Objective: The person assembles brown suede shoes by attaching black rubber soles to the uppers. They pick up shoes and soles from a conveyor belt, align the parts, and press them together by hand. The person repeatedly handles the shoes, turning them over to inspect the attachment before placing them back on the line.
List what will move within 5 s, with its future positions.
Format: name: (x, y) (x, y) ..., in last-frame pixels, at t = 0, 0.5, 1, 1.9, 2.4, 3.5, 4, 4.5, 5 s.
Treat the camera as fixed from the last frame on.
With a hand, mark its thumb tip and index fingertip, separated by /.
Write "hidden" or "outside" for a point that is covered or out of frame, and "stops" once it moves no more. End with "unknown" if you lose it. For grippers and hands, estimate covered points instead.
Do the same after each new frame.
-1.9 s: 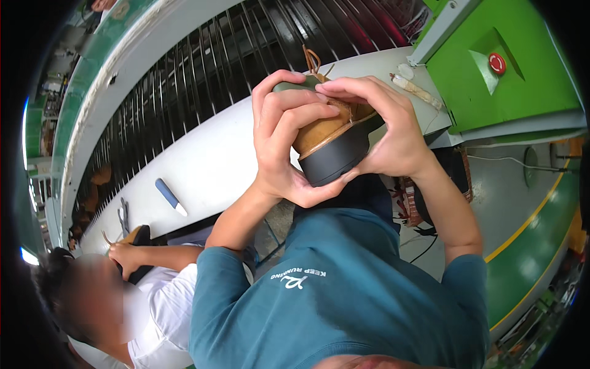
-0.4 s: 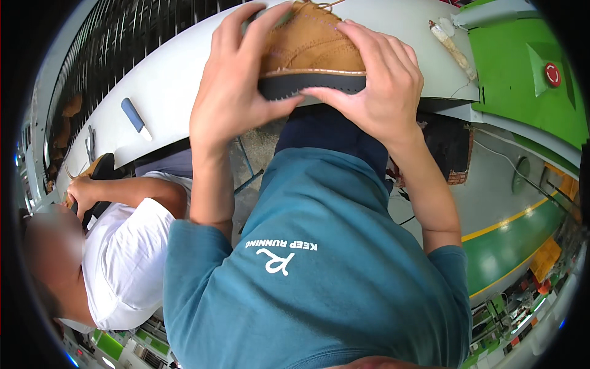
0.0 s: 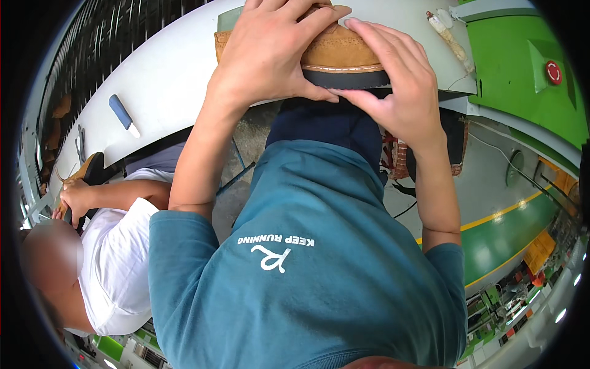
brown suede shoe with black sole: (318, 51) (329, 51) (328, 62) (357, 14) (330, 31) (336, 24) (347, 26) (349, 22) (264, 47)
left hand: (337, 91)/(345, 6) (334, 100)/(351, 20) (360, 98)/(353, 41) outside outside outside (316, 49)/outside (321, 48)/outside (315, 91)/outside
right hand: (350, 88)/(354, 22) (346, 91)/(362, 31) (339, 99)/(369, 52) (421, 15)/(402, 3) (394, 18)/(395, 3) outside (348, 42)/outside (348, 77)/outside (280, 106)/outside

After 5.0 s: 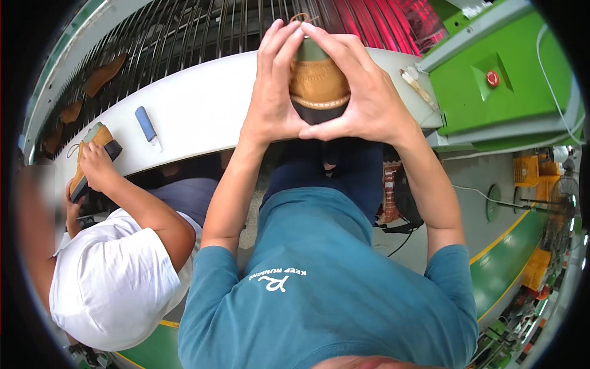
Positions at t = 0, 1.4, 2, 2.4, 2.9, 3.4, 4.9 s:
brown suede shoe with black sole: (316, 78) (268, 46) (303, 50) (310, 62) (373, 93) (381, 93) (277, 45)
tape-wrapped hand tool: (419, 89) (419, 89) (417, 87) (416, 86) (504, 84) (452, 80) (412, 85)
left hand: (336, 117)/(306, 30) (310, 95)/(230, 7) (332, 115)/(268, 8) (346, 126)/(330, 19) (396, 152)/(408, 49) (406, 140)/(424, 54) (292, 98)/(268, 19)
right hand: (315, 123)/(311, 29) (336, 69)/(338, 38) (390, 69)/(395, 52) (417, 92)/(420, 81) (517, 83)/(506, 62) (521, 56)/(481, 62) (405, 83)/(414, 80)

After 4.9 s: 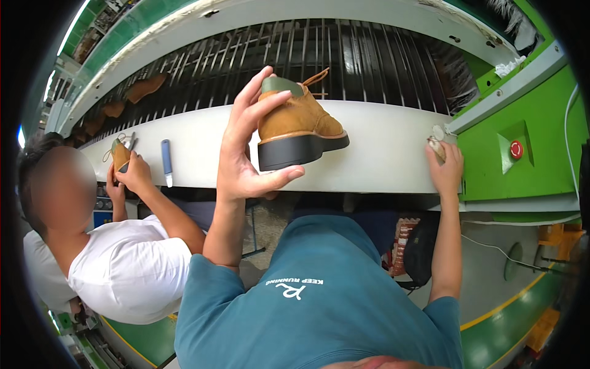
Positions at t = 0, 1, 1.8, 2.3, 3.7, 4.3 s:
brown suede shoe with black sole: (297, 125) (342, 83) outside outside hidden outside
left hand: (305, 174)/(291, 98) (357, 138)/(339, 74) outside outside (347, 96)/(344, 94) (172, 74)/(165, 68)
right hand: (432, 146)/(441, 143) (437, 147)/(446, 141) (437, 152)/(446, 146) (433, 154)/(442, 146) (388, 123)/(392, 98) (230, 147)/(224, 124)

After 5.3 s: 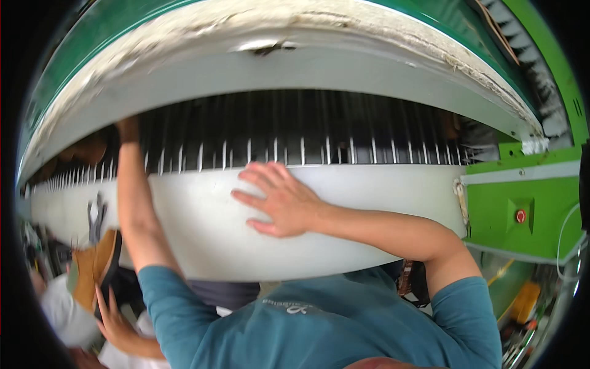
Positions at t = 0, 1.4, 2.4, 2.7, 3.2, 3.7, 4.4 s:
brown suede shoe with black sole: hidden (397, 271) (389, 283) (375, 310) (373, 323) (370, 311) (376, 300)
left hand: (125, 83)/(116, 84) (322, 257)/(320, 230) (332, 248)/(309, 221) (340, 252)/(319, 222) (334, 244)/(300, 223) (320, 241)/(273, 235) (313, 244)/(282, 227)
right hand: (252, 224)/(236, 193) (403, 221)/(392, 163) (383, 311)/(427, 239) (362, 326)/(428, 247) (379, 311)/(399, 292) (386, 282)/(382, 283) (379, 268)/(382, 253)

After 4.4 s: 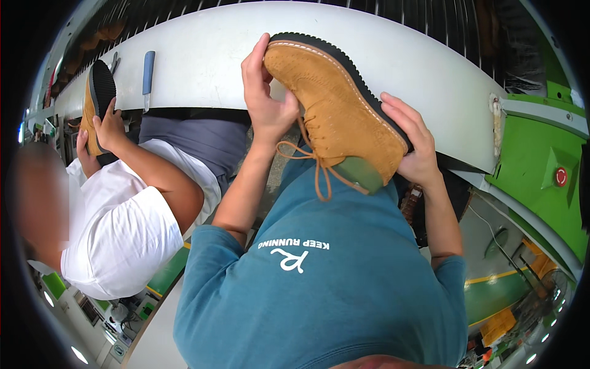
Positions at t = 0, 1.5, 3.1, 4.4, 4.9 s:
brown suede shoe with black sole: (339, 113) (406, 83) (403, 71) outside outside
left hand: (299, 76)/(263, 38) (346, 24)/outside (352, 27)/outside outside outside
right hand: (377, 142)/(381, 106) (380, 162)/(392, 111) (372, 141)/(394, 102) (391, 88)/(414, 58) (382, 85)/(387, 71)

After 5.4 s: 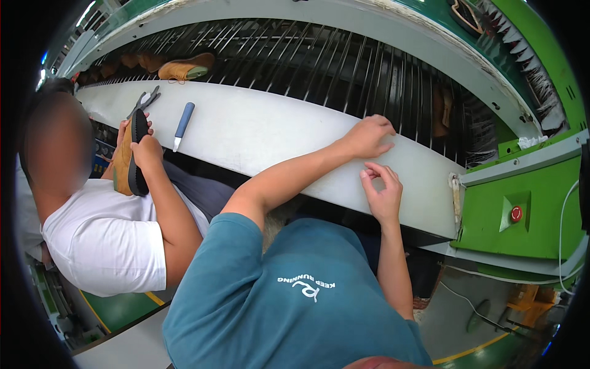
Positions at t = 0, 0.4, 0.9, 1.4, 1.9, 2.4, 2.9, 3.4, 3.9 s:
brown suede shoe with black sole: (186, 69) (186, 69) (170, 71) (192, 53) (179, 50) stops
left hand: (388, 143)/(391, 128) (221, 61)/(211, 82) (199, 46)/(197, 57) (214, 27)/(207, 23) (389, 147)/(393, 138) (395, 150)/(400, 143) (396, 152)/(400, 143) (396, 123)/(397, 112) (391, 131)/(397, 122)
right hand: (363, 175)/(367, 167) (357, 176)/(360, 169) (356, 175)/(358, 171) (362, 178)/(365, 176) (357, 173)/(360, 173) (357, 174)/(361, 174) (361, 178)/(363, 175) (391, 116)/(393, 118) (394, 123)/(394, 127)

